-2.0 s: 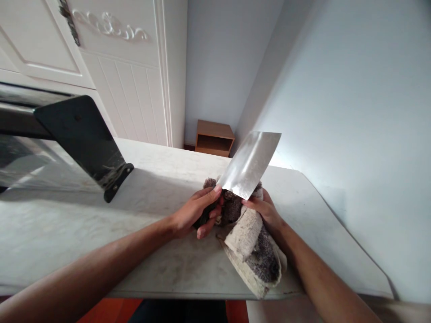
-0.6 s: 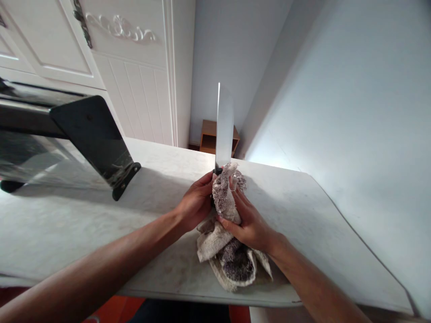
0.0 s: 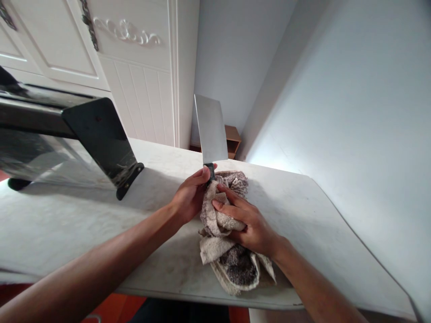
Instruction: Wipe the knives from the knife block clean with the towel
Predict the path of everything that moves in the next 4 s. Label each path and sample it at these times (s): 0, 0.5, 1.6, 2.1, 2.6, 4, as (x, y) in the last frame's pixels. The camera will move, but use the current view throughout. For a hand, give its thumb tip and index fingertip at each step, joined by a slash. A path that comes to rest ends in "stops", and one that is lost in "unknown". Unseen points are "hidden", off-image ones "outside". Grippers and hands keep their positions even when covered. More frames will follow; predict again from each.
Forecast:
steel cleaver with black handle: (211, 142) (212, 143) (208, 148) (211, 149) (228, 161) (238, 181)
brown and cream patterned towel: (229, 233) (241, 232) (244, 237) (254, 223) (257, 209) (265, 199)
left hand: (211, 169)/(217, 167) (211, 170)/(219, 170) (212, 170)/(216, 174) (207, 172)/(206, 175) (216, 180)/(212, 181) (220, 197)/(218, 189)
right hand: (222, 229)/(213, 202) (237, 199)/(234, 188) (238, 196)/(233, 191) (254, 184)/(251, 189) (270, 179)/(258, 186) (282, 176)/(276, 171)

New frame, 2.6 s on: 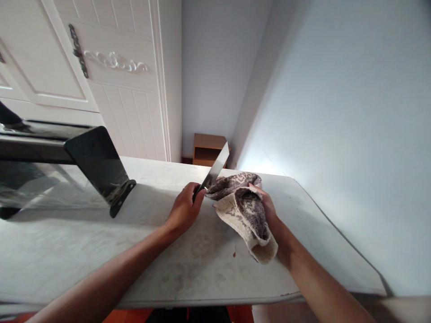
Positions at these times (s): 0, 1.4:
steel cleaver with black handle: (214, 170) (226, 188)
brown and cream patterned towel: (244, 212) (251, 202)
left hand: (205, 190)/(202, 190) (210, 205)/(208, 197)
right hand: (251, 184)/(243, 191) (262, 180)/(258, 175)

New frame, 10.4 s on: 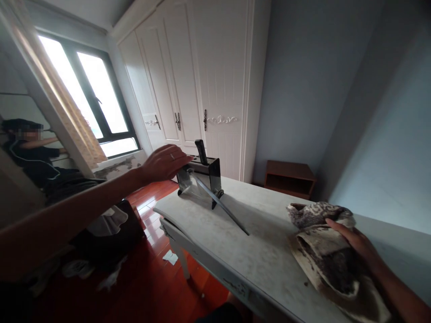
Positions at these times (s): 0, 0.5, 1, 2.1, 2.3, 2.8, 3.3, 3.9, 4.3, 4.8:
brown and cream patterned towel: hidden (325, 255) (318, 248) (312, 247) (312, 247) (314, 240) (319, 233) (329, 232) (342, 233) (333, 235)
honing steel with black handle: (212, 196) (323, 206) (325, 211) (333, 222) (329, 221) (305, 215) (294, 207) (295, 204) (296, 204) (302, 202)
left hand: (184, 165)/(192, 160) (276, 215)/(273, 215) (298, 221)/(294, 222) (296, 219)/(288, 227) (297, 215)/(285, 226) (283, 218)/(272, 214) (272, 202)/(269, 200) (270, 199)/(267, 198) (269, 199)/(268, 200) (278, 201)/(273, 213)

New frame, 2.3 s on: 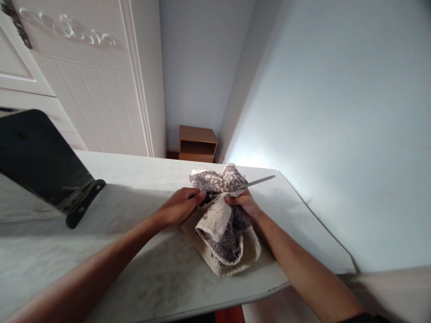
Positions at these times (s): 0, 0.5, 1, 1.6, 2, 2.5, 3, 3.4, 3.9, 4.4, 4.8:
brown and cream patterned towel: (224, 220) (224, 210) (227, 200) (233, 194) (240, 190) (236, 196) (223, 220) (226, 225) (229, 226) (227, 225) (228, 231)
honing steel with black handle: (236, 188) (216, 187) (206, 180) (207, 176) (207, 176) (214, 173) (237, 176) (245, 185) (239, 176) (215, 164) (232, 172)
left hand: (210, 192)/(199, 207) (196, 198)/(184, 197) (183, 182)/(180, 179) (180, 178)/(178, 177) (180, 178)/(179, 179) (190, 180)/(186, 194) (209, 190)/(202, 207) (212, 193)/(204, 212) (209, 188)/(209, 206) (207, 190)/(201, 197) (203, 199)/(199, 193)
right hand: (225, 201)/(222, 189) (229, 191)/(228, 182) (235, 183)/(234, 176) (242, 177)/(240, 172) (251, 174)/(248, 171) (247, 174)/(242, 172) (224, 198)/(220, 191) (226, 203)/(222, 196) (226, 200)/(218, 192) stops

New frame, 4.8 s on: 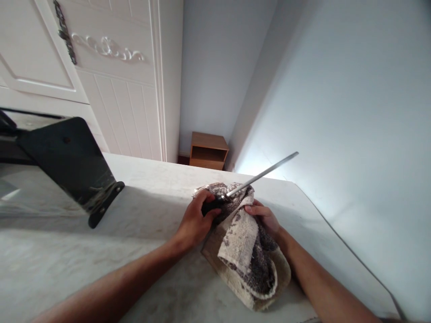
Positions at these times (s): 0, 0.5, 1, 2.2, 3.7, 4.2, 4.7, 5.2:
honing steel with black handle: (249, 182) (258, 195) (254, 190) (259, 197) (251, 190) (262, 199) (236, 165) (267, 188)
left hand: (218, 209)/(213, 201) (221, 211)/(215, 206) (219, 203)/(219, 201) (222, 204)/(219, 215) (224, 197)/(218, 219) (226, 202)/(221, 226) (228, 203)/(228, 207) (232, 214)/(230, 222)
right hand: (245, 210)/(235, 203) (246, 212)/(236, 203) (246, 211)/(237, 202) (249, 211)/(241, 203) (245, 213)/(239, 205) (246, 211)/(241, 205) (249, 190)/(231, 193) (235, 228)/(228, 216)

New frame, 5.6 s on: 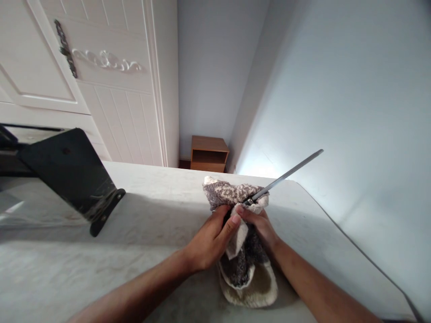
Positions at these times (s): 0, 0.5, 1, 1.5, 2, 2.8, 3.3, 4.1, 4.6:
brown and cream patterned towel: (242, 242) (257, 239) (247, 240) (244, 242) (244, 248) (248, 247) (248, 247) (255, 228) (259, 219)
honing steel with black handle: (271, 187) (268, 182) (262, 184) (266, 183) (273, 190) (262, 189) (257, 193) (230, 191) (233, 189)
left hand: (238, 216)/(240, 213) (236, 223)/(241, 228) (232, 217)/(233, 216) (233, 226)/(228, 214) (232, 228)/(222, 222) (228, 216)/(222, 225) (225, 204)/(218, 217) (197, 196)/(199, 190) (203, 192)/(198, 183)
right hand: (238, 207)/(233, 202) (257, 190)/(250, 189) (248, 195)/(241, 198) (237, 210)/(237, 207) (231, 224)/(232, 210) (238, 213)/(235, 209) (240, 209)/(236, 204) unknown

